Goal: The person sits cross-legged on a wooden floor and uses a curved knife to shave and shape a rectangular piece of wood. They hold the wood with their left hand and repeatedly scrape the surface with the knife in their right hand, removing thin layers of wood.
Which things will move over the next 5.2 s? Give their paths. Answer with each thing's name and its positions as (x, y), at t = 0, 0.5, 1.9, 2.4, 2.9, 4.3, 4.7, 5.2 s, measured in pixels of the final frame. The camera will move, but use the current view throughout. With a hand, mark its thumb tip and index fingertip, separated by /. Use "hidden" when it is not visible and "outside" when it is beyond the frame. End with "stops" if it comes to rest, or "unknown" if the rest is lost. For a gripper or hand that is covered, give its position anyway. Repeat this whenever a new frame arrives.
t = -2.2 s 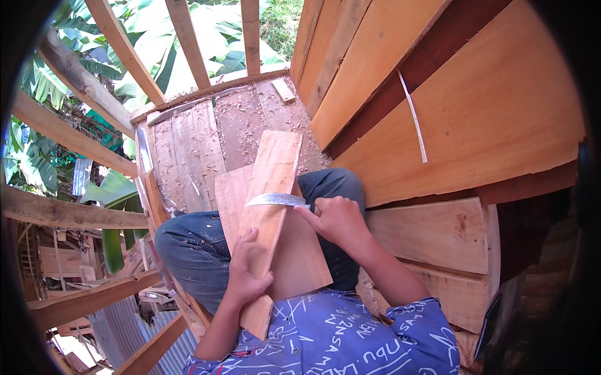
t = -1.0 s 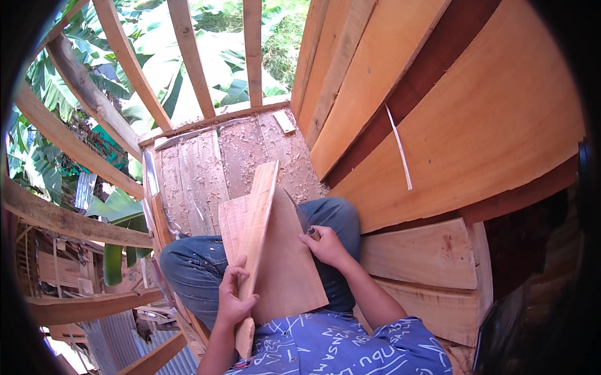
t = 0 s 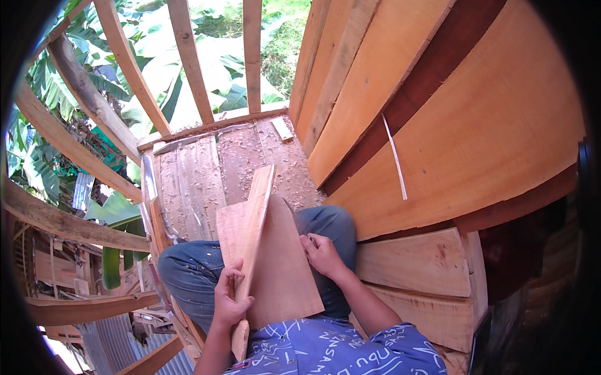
narrow wooden plank: (251, 247) (259, 257) (257, 250) (258, 246) (255, 245) (262, 245) (259, 246) (257, 247)
curved knife: (302, 232) (322, 198) (303, 215) (318, 178) (297, 196) (307, 228) (313, 221) (313, 211)
left hand: (255, 298)/(242, 275) (260, 307)/(250, 286) (258, 302)/(247, 282) (258, 296)/(248, 277) (257, 297)/(246, 275) (260, 297)/(251, 278) (257, 299)/(247, 280) (256, 299)/(246, 280)
right hand: (299, 240)/(305, 246) (313, 212)/(328, 223) (308, 214)/(322, 231) (322, 180)/(312, 204) (305, 197)/(304, 210) (307, 233)/(328, 243) (311, 226)/(324, 241) (310, 223)/(322, 239)

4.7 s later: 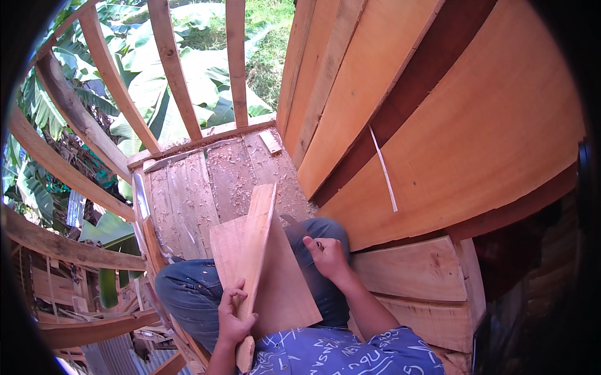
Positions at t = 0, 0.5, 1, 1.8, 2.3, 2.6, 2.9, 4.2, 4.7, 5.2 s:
narrow wooden plank: (253, 262) (251, 263) (247, 264) (246, 261) (246, 262) (245, 260) (243, 260) (255, 256) (259, 261) (266, 260)
curved knife: (304, 235) (303, 226) (294, 258) (317, 282) (289, 270) (303, 250) (332, 267) (290, 250) (296, 245) (299, 266)
left hand: (255, 315)/(243, 296) (254, 315)/(242, 296) (252, 315)/(240, 294) (251, 309)/(239, 288) (252, 310)/(239, 291) (251, 310)/(234, 288) (250, 310)/(233, 288) (262, 302)/(250, 286) (270, 303)/(259, 285) (263, 314)/(253, 296)
right hand: (303, 240)/(317, 253) (301, 238)/(314, 252) (294, 264)/(307, 276) (319, 283)/(331, 296) (290, 274)/(305, 286) (301, 258)/(314, 269) (335, 281)/(332, 286) (292, 256)/(311, 263) (301, 241)/(325, 245) (306, 254)/(332, 260)

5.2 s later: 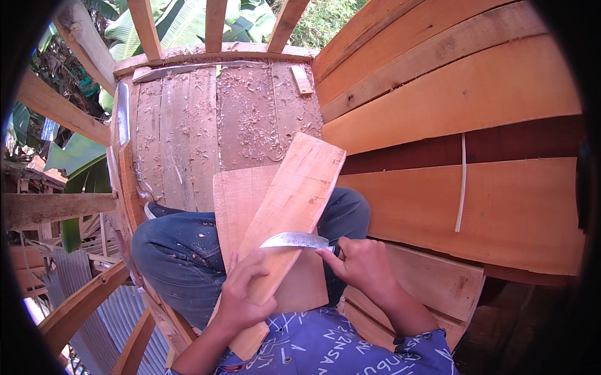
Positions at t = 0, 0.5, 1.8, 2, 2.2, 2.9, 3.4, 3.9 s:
narrow wooden plank: (284, 230) (285, 226) (269, 225) (273, 218) (270, 218) (264, 236) (268, 230) (256, 231)
curved knife: (321, 244) (328, 227) (337, 167) (334, 165) (297, 205) (344, 163) (358, 170) (320, 209)
left hand: (271, 295)/(263, 273) (268, 296)/(261, 273) (262, 285)/(252, 266) (265, 279)/(254, 260) (265, 277)/(254, 256) (267, 288)/(261, 263) (254, 301)/(245, 279) (244, 307)/(233, 284)
right hand: (335, 234)/(358, 244) (326, 233)/(351, 241) (330, 187)/(343, 200) (329, 179)/(338, 194) (304, 208)/(319, 210) (336, 182)/(347, 194) (346, 189)/(357, 205) (322, 214)/(338, 222)

